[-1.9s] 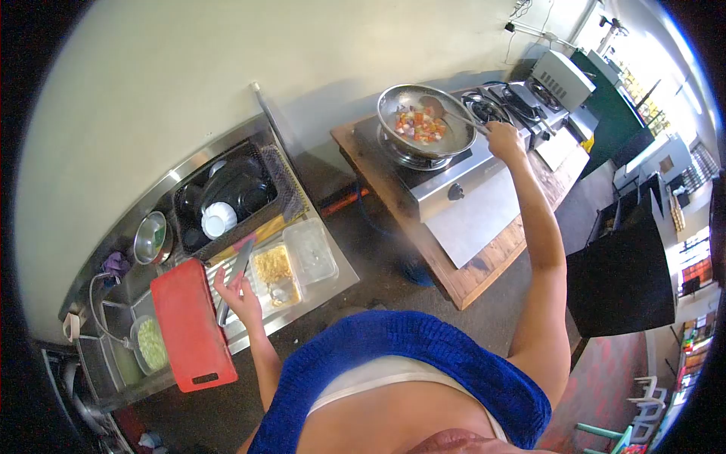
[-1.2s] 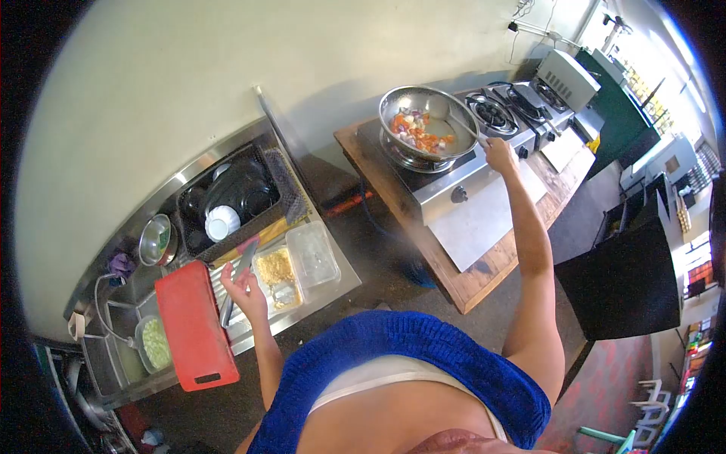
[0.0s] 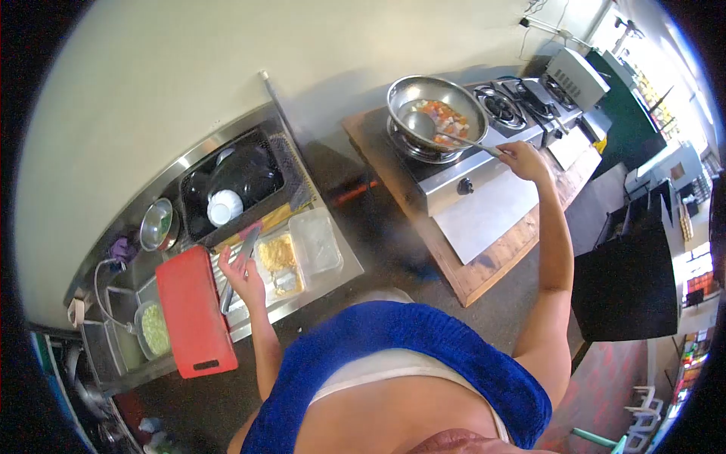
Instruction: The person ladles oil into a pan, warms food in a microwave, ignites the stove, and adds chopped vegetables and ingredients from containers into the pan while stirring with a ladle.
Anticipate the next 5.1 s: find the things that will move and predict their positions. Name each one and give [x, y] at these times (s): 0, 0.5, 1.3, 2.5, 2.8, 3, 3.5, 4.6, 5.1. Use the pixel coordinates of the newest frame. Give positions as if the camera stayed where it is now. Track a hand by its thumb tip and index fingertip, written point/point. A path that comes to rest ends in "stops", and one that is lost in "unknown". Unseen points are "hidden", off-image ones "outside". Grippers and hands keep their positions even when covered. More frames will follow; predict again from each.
long steel ladle: [454, 137] [490, 123] [464, 130] [449, 126] [457, 141] [483, 135] [441, 102] [210, 288] [205, 288]
left hand: [248, 257]/[226, 245] [243, 265]/[221, 254] [240, 263]/[217, 253] [242, 276]/[232, 266] [239, 280]/[229, 269] [239, 276]/[228, 265] [229, 295]/[219, 287] [192, 348]/[183, 362] [244, 303]/[235, 286]
right hand: [501, 153]/[500, 143] [517, 139]/[518, 137] [498, 147]/[498, 138] [489, 142]/[480, 127] [508, 161]/[500, 145] [511, 157]/[509, 142] [443, 179]/[445, 172] [236, 307]/[221, 292] [280, 317]/[269, 307]

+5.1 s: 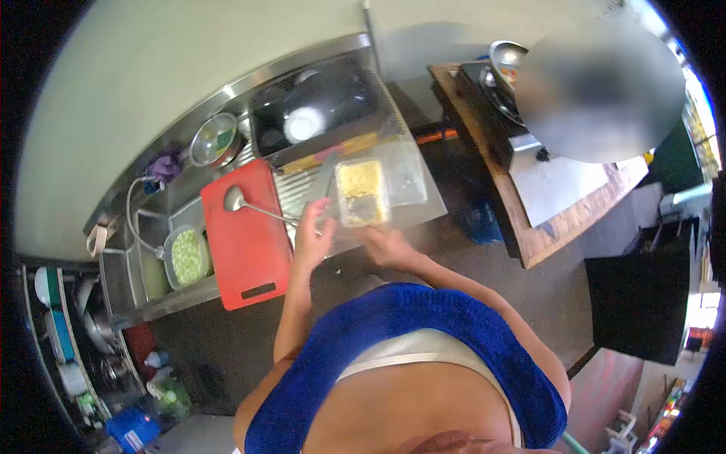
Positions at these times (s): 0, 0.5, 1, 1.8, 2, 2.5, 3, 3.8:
left hand: [331, 222]/[325, 201] [521, 318]/[529, 305] [582, 344]/[585, 337] [641, 262]/[641, 259] [646, 249]/[645, 246] [661, 217]/[660, 215] [664, 181]/[664, 178] [665, 157]/[664, 150]
right hand: [369, 243]/[359, 230] [530, 351]/[531, 350] [560, 369]/[561, 365] [586, 349]/[582, 352] [598, 340]/[593, 343] [651, 250]/[649, 251] [658, 232]/[656, 233] [661, 203]/[660, 203]

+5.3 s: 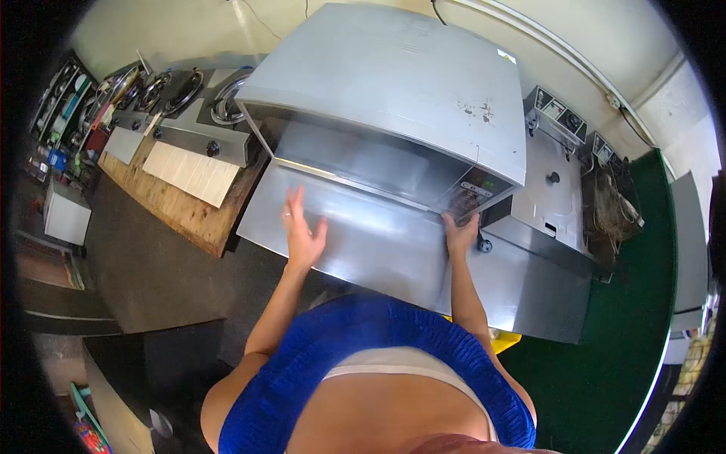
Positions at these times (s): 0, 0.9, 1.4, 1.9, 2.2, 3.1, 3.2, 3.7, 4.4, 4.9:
microwave door: [354, 157] [357, 160] [331, 195] [304, 214] [295, 211] [307, 211] [306, 210] [346, 194] [360, 161] [355, 160]
clear plastic container of whitish food: hidden hidden hidden hidden hidden [377, 176] [387, 200] [452, 268] stops
left hand: [326, 216]/[308, 185] [426, 136]/[422, 119] [374, 202]/[370, 200] [321, 243]/[316, 243] [309, 246]/[308, 249] [322, 242]/[320, 242] [324, 240]/[322, 240] [392, 192]/[396, 180] [436, 153]/[435, 124] [435, 158]/[433, 123]
right hand: [445, 211]/[471, 204] [447, 210]/[472, 205] [438, 236]/[449, 228] [370, 136]/[385, 118] [371, 131]/[380, 110] [403, 202]/[400, 201] [413, 227]/[410, 224] [474, 297]/[472, 292] [468, 276]/[469, 259] [479, 277]/[497, 258]

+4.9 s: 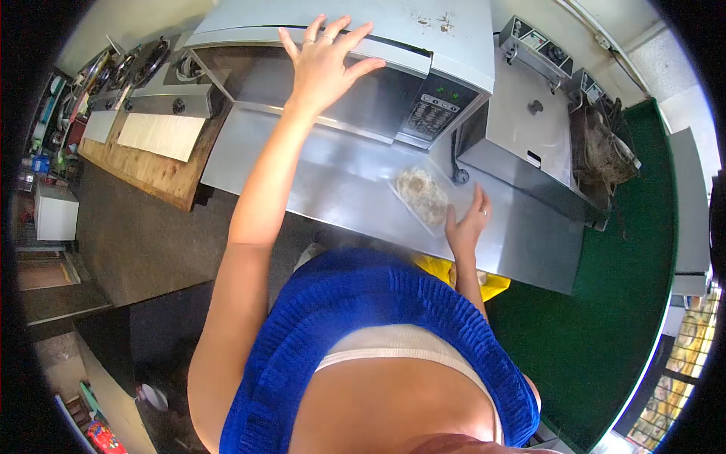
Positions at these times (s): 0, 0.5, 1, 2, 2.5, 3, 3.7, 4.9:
microwave door: [309, 87] [312, 85] [309, 78] [287, 78] [287, 78] [287, 78] [287, 78] hidden
clear plastic container of whitish food: [423, 196] [426, 195] [389, 208] [111, 237] [94, 211] [81, 219] [86, 136] [84, 122]
left hand: [379, 62]/[373, 26] [381, 59]/[371, 24] [375, 58]/[358, 16] [90, 258]/[94, 252] [76, 227]/[80, 225] [66, 231]/[70, 231] [57, 190]/[60, 188] [70, 125]/[73, 122]
right hand: [452, 206]/[471, 183] [444, 218]/[451, 223] [419, 225]/[424, 226] [108, 221]/[109, 218] [92, 196]/[92, 194] [79, 204]/[81, 202] [86, 132]/[87, 131] unknown

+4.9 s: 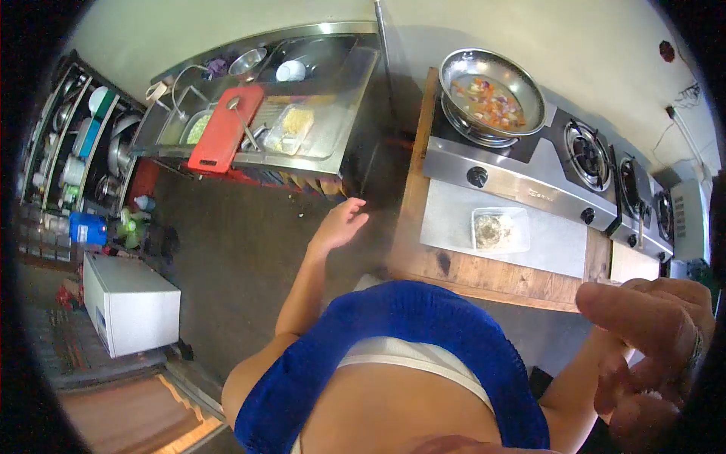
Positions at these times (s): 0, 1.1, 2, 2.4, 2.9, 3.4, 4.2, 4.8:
long steel ladle: [244, 124] [244, 124] [242, 120] [237, 89] [549, 76] [549, 123] [538, 113] [508, 114]
left hand: [366, 214]/[362, 200] [285, 180]/[282, 173] [260, 133]/[253, 140] [266, 124]/[273, 130] [426, 217]/[433, 199] [333, 274]/[330, 273] [332, 288]/[331, 288] [329, 301]/[325, 299]
right hand: [622, 363]/[639, 341] [472, 178]/[478, 168] [448, 200]/[458, 182] [384, 190]/[390, 170] [517, 160]/[524, 156] [606, 158]/[599, 132] [575, 141]/[572, 128] [552, 146]/[546, 125]

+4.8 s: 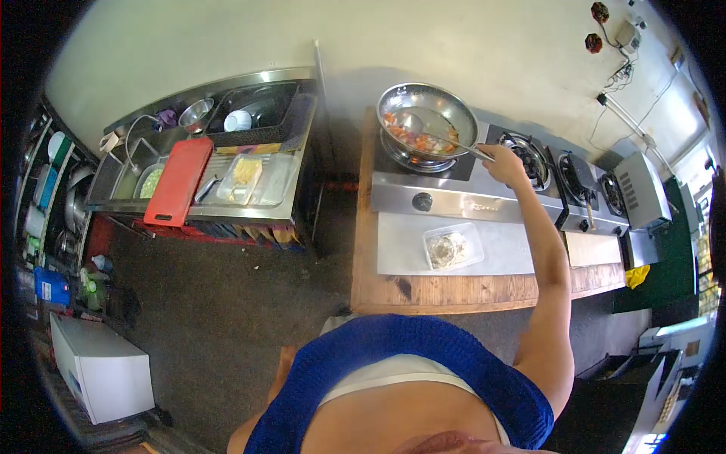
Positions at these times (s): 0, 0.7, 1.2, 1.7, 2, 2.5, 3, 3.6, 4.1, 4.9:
long steel ladle: [445, 138] [441, 138] [483, 119] [467, 146] [436, 135] [470, 132] [459, 129] [444, 143] [440, 134] [472, 127]
left hand: [301, 345]/[297, 344] [302, 333]/[303, 334] [303, 336]/[302, 339] [304, 333]/[303, 337] [306, 339]/[305, 345] [306, 343]/[303, 347] [302, 336]/[302, 341] [305, 341]/[301, 343] [305, 342]/[302, 341] [234, 221]/[237, 223]
right hand: [488, 160]/[480, 142] [488, 158]/[480, 144] [512, 136]/[509, 125] [507, 134]/[507, 132] [477, 142]/[479, 145] [503, 151]/[499, 138] [490, 155]/[484, 138] [490, 164]/[483, 148] [480, 161]/[475, 145] [507, 166]/[511, 150]

